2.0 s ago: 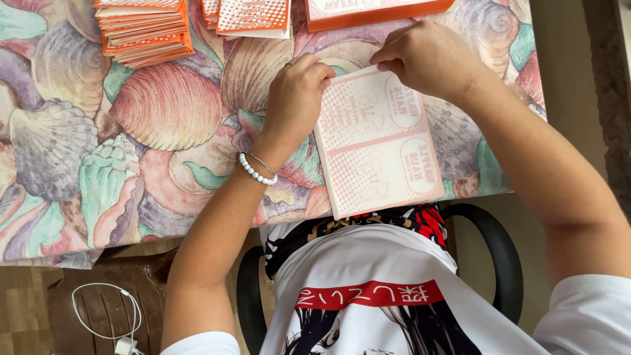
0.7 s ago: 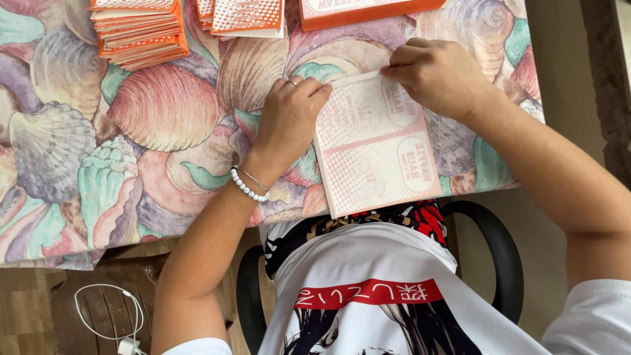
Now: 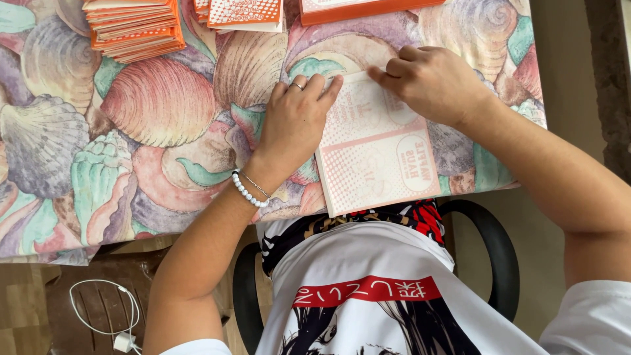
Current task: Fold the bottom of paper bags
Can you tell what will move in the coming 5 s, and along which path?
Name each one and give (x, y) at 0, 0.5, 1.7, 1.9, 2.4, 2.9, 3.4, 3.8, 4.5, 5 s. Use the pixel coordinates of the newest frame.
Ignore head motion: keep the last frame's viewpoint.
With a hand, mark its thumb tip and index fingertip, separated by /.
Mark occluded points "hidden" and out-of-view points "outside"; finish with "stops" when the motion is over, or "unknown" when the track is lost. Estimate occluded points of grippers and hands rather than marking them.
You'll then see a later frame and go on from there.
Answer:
orange and white Waffle Haus paper bag: (375, 141) (375, 141) (391, 144) (388, 138) (375, 102) (382, 107) (390, 171) (370, 199) (367, 166) (347, 153)
left hand: (317, 100)/(340, 78) (317, 96)/(340, 79) (355, 90)/(348, 89) (358, 100)/(348, 64) (308, 126)/(315, 123) (314, 136)/(318, 117) (295, 141)/(305, 135) (330, 147)/(344, 162) (327, 155)/(306, 108) (323, 130)/(304, 70)
right hand: (401, 76)/(373, 70) (371, 77)/(386, 73) (435, 117)/(468, 27) (426, 109)/(446, 44) (410, 121)/(443, 56) (407, 130)/(433, 62) (419, 145)/(422, 81) (384, 177)/(342, 69) (389, 139)/(397, 118) (372, 166)/(370, 154)

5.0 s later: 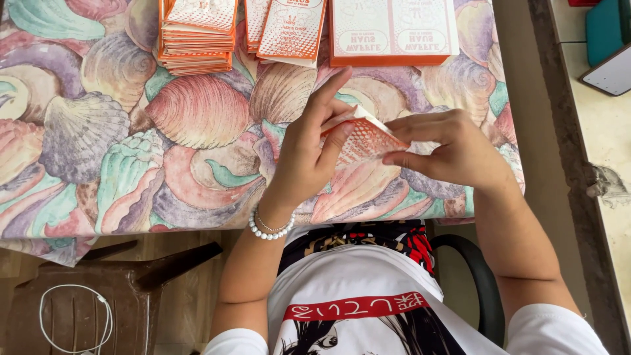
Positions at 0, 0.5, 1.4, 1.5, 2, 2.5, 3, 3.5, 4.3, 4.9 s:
orange and white Waffle Haus paper bag: (363, 141) (347, 149) (342, 166) (342, 169) (356, 168) (367, 161) (344, 177) (349, 178) (369, 186) (373, 113)
left hand: (347, 122)/(343, 71) (347, 132)/(335, 101) (349, 145)/(334, 141) (354, 147)/(336, 144) (366, 160)/(348, 155) (368, 146)/(353, 121) (351, 134)/(351, 124) (347, 147)/(346, 134) (344, 144)/(346, 130) (334, 129)/(332, 114)
right hand: (380, 157)/(380, 146) (372, 177)/(378, 174) (364, 191)/(377, 185) (369, 187)/(384, 180) (380, 180)/(389, 178) (378, 161)/(394, 136) (373, 175)/(378, 164) (374, 167)/(379, 163) (395, 149)/(403, 128) (338, 151)/(346, 134)

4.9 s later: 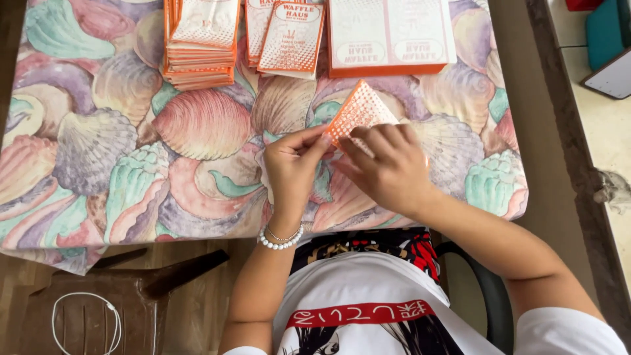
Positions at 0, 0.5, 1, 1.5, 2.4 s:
orange and white Waffle Haus paper bag: (369, 120) (387, 135) stops
left hand: (331, 137)/(329, 123) (342, 149)/(342, 131) (352, 169)/(348, 132) (353, 171)/(344, 132) (346, 173)/(344, 133)
right hand: (335, 159)/(342, 142) (361, 169)/(362, 167) (366, 170)/(364, 167) (368, 153)/(360, 135) (403, 162)/(394, 166)

